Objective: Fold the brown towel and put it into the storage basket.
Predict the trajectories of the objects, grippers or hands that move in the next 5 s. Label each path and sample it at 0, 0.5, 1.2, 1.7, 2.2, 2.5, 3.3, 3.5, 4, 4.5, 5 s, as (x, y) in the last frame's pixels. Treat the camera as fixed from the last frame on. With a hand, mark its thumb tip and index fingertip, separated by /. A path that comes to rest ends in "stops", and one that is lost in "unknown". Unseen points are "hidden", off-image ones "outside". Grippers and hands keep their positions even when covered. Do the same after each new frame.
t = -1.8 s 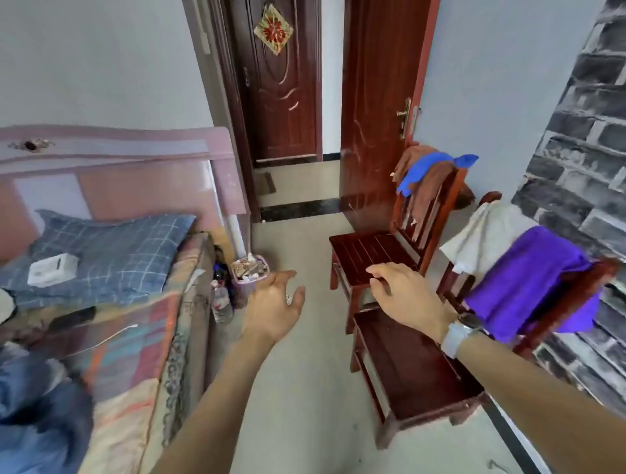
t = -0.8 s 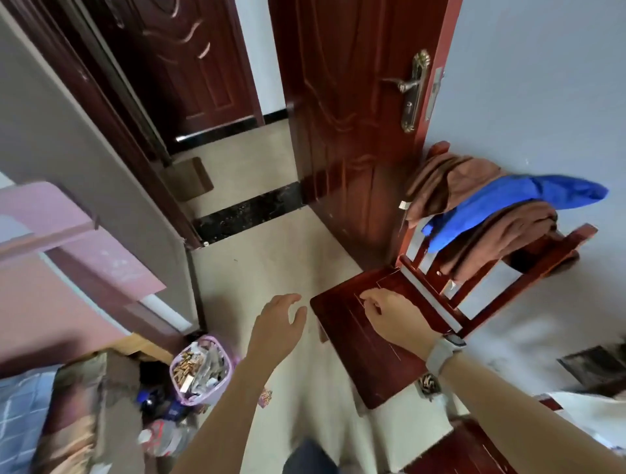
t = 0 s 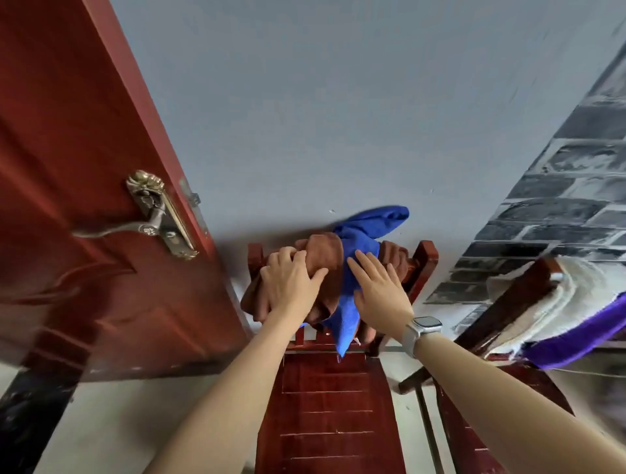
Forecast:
brown towel: (315, 272) (295, 254) (295, 356) (315, 436) (359, 423) (364, 427) (380, 439) (383, 462) (358, 445) (356, 455) (375, 464)
left hand: (323, 264)/(303, 252) (283, 206)/(281, 202) (211, 345)/(198, 300) (293, 408)/(298, 392) (346, 400)/(345, 384) (363, 400)/(371, 396) (321, 427)/(312, 427) (317, 440)/(323, 420) (266, 423)/(283, 422) (251, 438)/(254, 435) (310, 471)/outside
right hand: (358, 288)/(351, 253) (352, 283)/(350, 244) (289, 322)/(270, 315) (345, 399)/(344, 408) (398, 392)/(401, 387) (396, 437)/(374, 446) (458, 419)/(443, 396) (441, 442)/(442, 453) (469, 423)/(460, 421) (479, 433)/(463, 432) (487, 400)/(471, 394)

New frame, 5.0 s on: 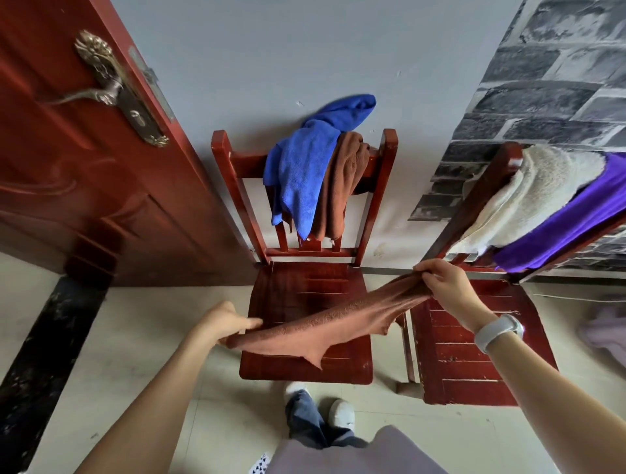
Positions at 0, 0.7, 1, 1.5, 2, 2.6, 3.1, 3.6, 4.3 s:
brown towel: (328, 327) (335, 318) (326, 298) (304, 293) (305, 326) (306, 330) (307, 332) (302, 339) (303, 343)
left hand: (265, 320)/(241, 330) (252, 300)/(251, 294) (246, 276)/(241, 267) (226, 313)/(227, 305) (237, 387)/(241, 380) (272, 292)/(271, 280) (278, 289)/(274, 284) (265, 329)/(268, 328) (269, 305)/(269, 304)
right hand: (425, 273)/(412, 268) (435, 287)/(424, 280) (410, 274)/(407, 263) (386, 319)/(382, 310) (355, 401)/(351, 399) (351, 301)/(350, 291) (346, 295)/(350, 291) (343, 336)/(342, 338) (343, 314)/(346, 313)

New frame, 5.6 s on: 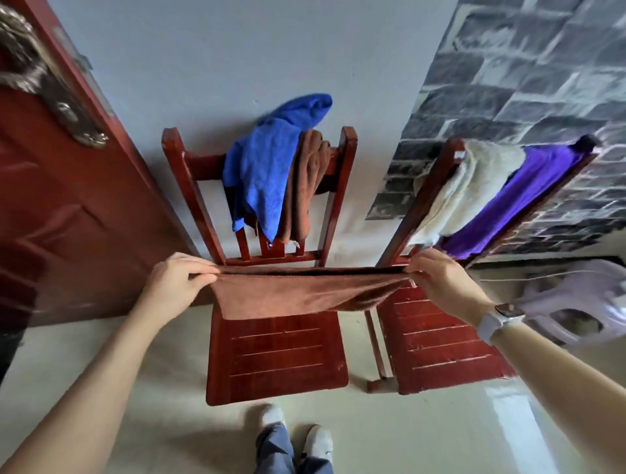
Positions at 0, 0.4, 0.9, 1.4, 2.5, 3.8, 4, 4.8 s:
brown towel: (303, 292) (327, 260) (317, 238) (289, 251) (276, 342) (277, 336) (276, 337) (278, 345)
left hand: (211, 275)/(217, 268) (216, 212)/(220, 202) (197, 187)/(201, 169) (185, 204)/(188, 204) (202, 424)/(208, 414) (281, 352)/(279, 333) (280, 355)/(278, 335) (238, 293)/(240, 283)
right hand: (413, 275)/(408, 271) (447, 210)/(445, 204) (454, 192)/(445, 182) (390, 208)/(388, 209) (343, 400)/(340, 401) (312, 341)/(311, 327) (321, 344)/(317, 328) (322, 287)/(320, 280)

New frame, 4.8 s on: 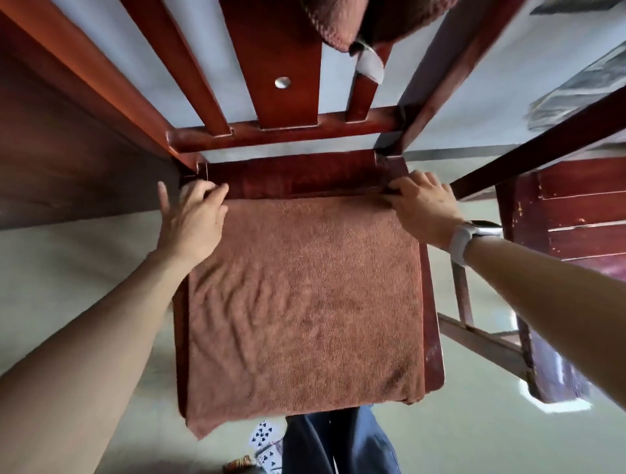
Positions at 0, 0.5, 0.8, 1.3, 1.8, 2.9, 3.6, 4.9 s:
brown towel: (308, 303) (307, 301) (308, 294) (307, 282) (310, 320) (310, 333) (312, 328) (315, 328)
left hand: (221, 206)/(223, 183) (209, 216)/(207, 204) (191, 185)/(186, 179) (172, 200)/(162, 192) (180, 372)/(186, 367) (203, 421)/(204, 416) (280, 326)/(261, 285) (323, 350)/(317, 305)
right hand: (398, 195)/(390, 177) (408, 198)/(403, 197) (421, 164)/(417, 160) (444, 159)/(441, 156) (441, 350)/(439, 343) (444, 390)/(433, 365) (355, 302)/(346, 268) (416, 266)/(414, 258)

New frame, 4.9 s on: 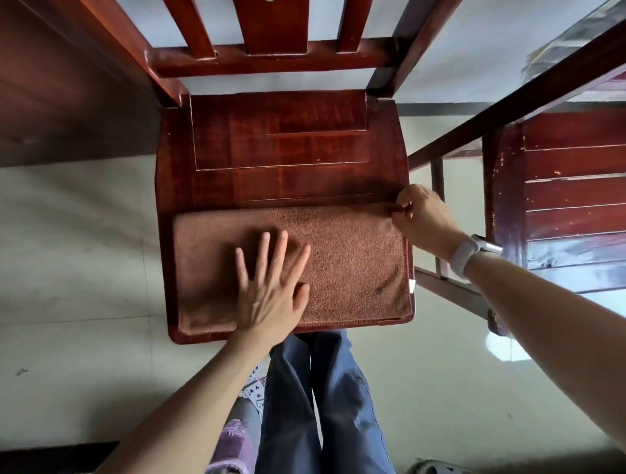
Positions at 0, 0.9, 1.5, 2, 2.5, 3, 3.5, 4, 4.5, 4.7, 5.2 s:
brown towel: (298, 266) (252, 268) (248, 277) (225, 285) (220, 284) (233, 272) (242, 267) (274, 220) stops
left hand: (305, 285)/(301, 246) (231, 265)/(249, 258) (229, 302)/(227, 308) (177, 316)/(178, 315) (168, 315)/(173, 313) (168, 302)/(169, 308) (224, 272)/(209, 238) (252, 270)/(244, 247) (252, 211)/(237, 173) (230, 200)/(211, 167) (227, 189)/(228, 190)
right hand: (397, 210)/(396, 203) (277, 254)/(280, 248) (226, 217)/(236, 207) (171, 221)/(175, 206) (171, 220)/(183, 199) (203, 277)/(185, 252) (258, 295)/(291, 277) (323, 185)/(324, 151) (283, 221)/(280, 187) (323, 214)/(331, 189) (323, 227)/(328, 233)

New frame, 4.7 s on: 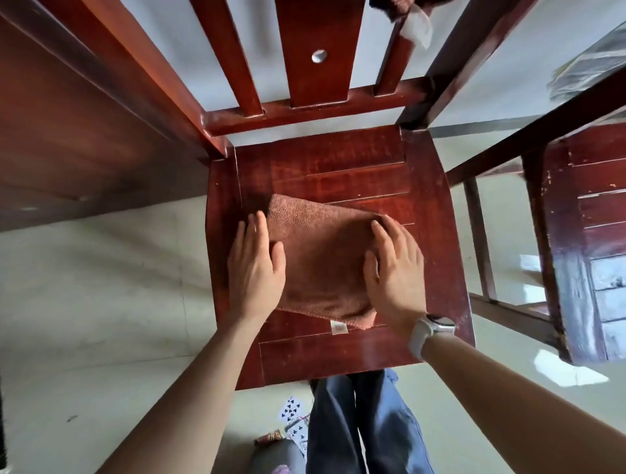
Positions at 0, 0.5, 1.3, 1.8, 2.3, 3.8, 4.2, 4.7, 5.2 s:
brown towel: (323, 260) (323, 260) outside hidden hidden outside outside outside outside
left hand: (278, 242)/(259, 212) (274, 232)/(274, 231) outside unknown
right hand: (371, 249)/(376, 223) (369, 261)/(373, 265) outside unknown

